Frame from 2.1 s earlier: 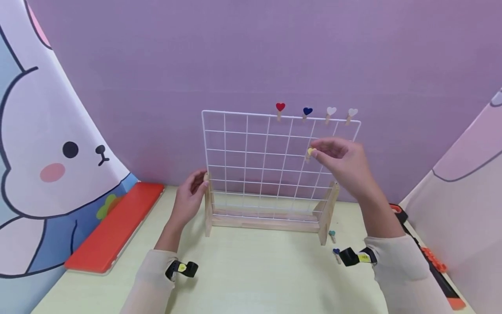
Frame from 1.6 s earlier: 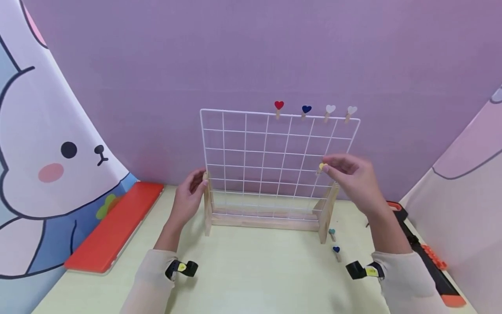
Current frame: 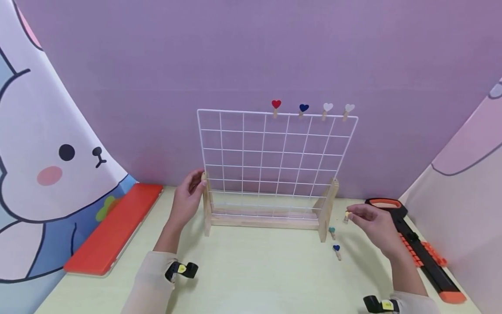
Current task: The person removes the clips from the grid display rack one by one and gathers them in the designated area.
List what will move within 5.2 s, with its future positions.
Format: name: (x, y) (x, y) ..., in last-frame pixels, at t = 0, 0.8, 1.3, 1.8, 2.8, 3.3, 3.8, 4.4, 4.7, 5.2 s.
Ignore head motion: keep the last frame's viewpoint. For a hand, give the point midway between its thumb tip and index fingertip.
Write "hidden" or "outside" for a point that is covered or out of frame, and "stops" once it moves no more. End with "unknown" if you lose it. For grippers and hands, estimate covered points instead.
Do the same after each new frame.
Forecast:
yellow heart clip: (347, 216) (340, 233) stops
right hand: (346, 213) (340, 232) (340, 232) (340, 231) (341, 227) (354, 206) (365, 167) (358, 129) (348, 116) (335, 102)

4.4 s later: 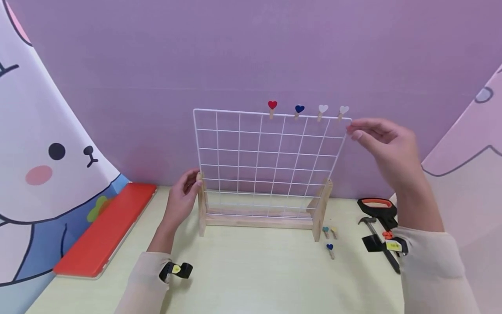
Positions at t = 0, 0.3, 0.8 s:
right hand: (352, 131) (343, 118) (330, 104)

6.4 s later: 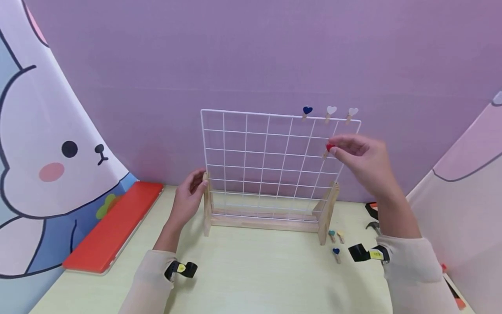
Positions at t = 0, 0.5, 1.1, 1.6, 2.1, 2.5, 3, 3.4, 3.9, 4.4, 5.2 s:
red heart clip: (328, 149) (333, 168) (339, 193) (347, 214) (352, 230) (351, 236) (348, 250) stops
right hand: (329, 147) (333, 166) (338, 192) (347, 213) (350, 227) (349, 233) (345, 248) (344, 250) (344, 250) (344, 249) (353, 240)

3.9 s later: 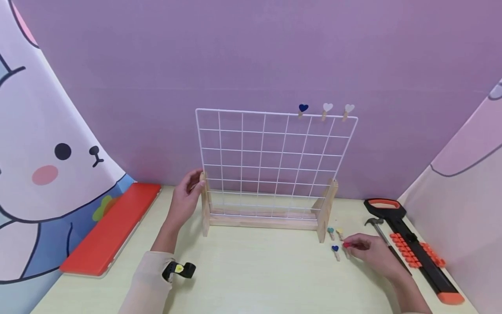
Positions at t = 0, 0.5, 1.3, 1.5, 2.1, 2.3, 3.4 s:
right hand: (343, 248) (343, 246) (352, 237) (360, 222) (376, 159) (377, 142) (345, 100)

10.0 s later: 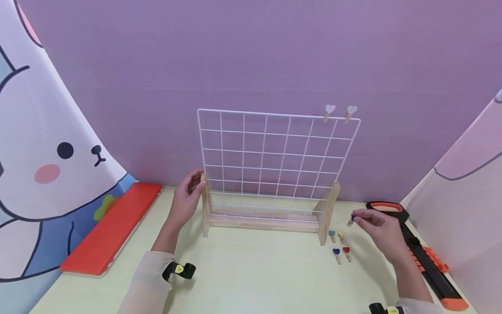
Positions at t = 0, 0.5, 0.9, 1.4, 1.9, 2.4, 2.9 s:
dark blue heart clip: (352, 219) (353, 230) (353, 237) stops
right hand: (353, 217) (352, 227) (351, 235) stops

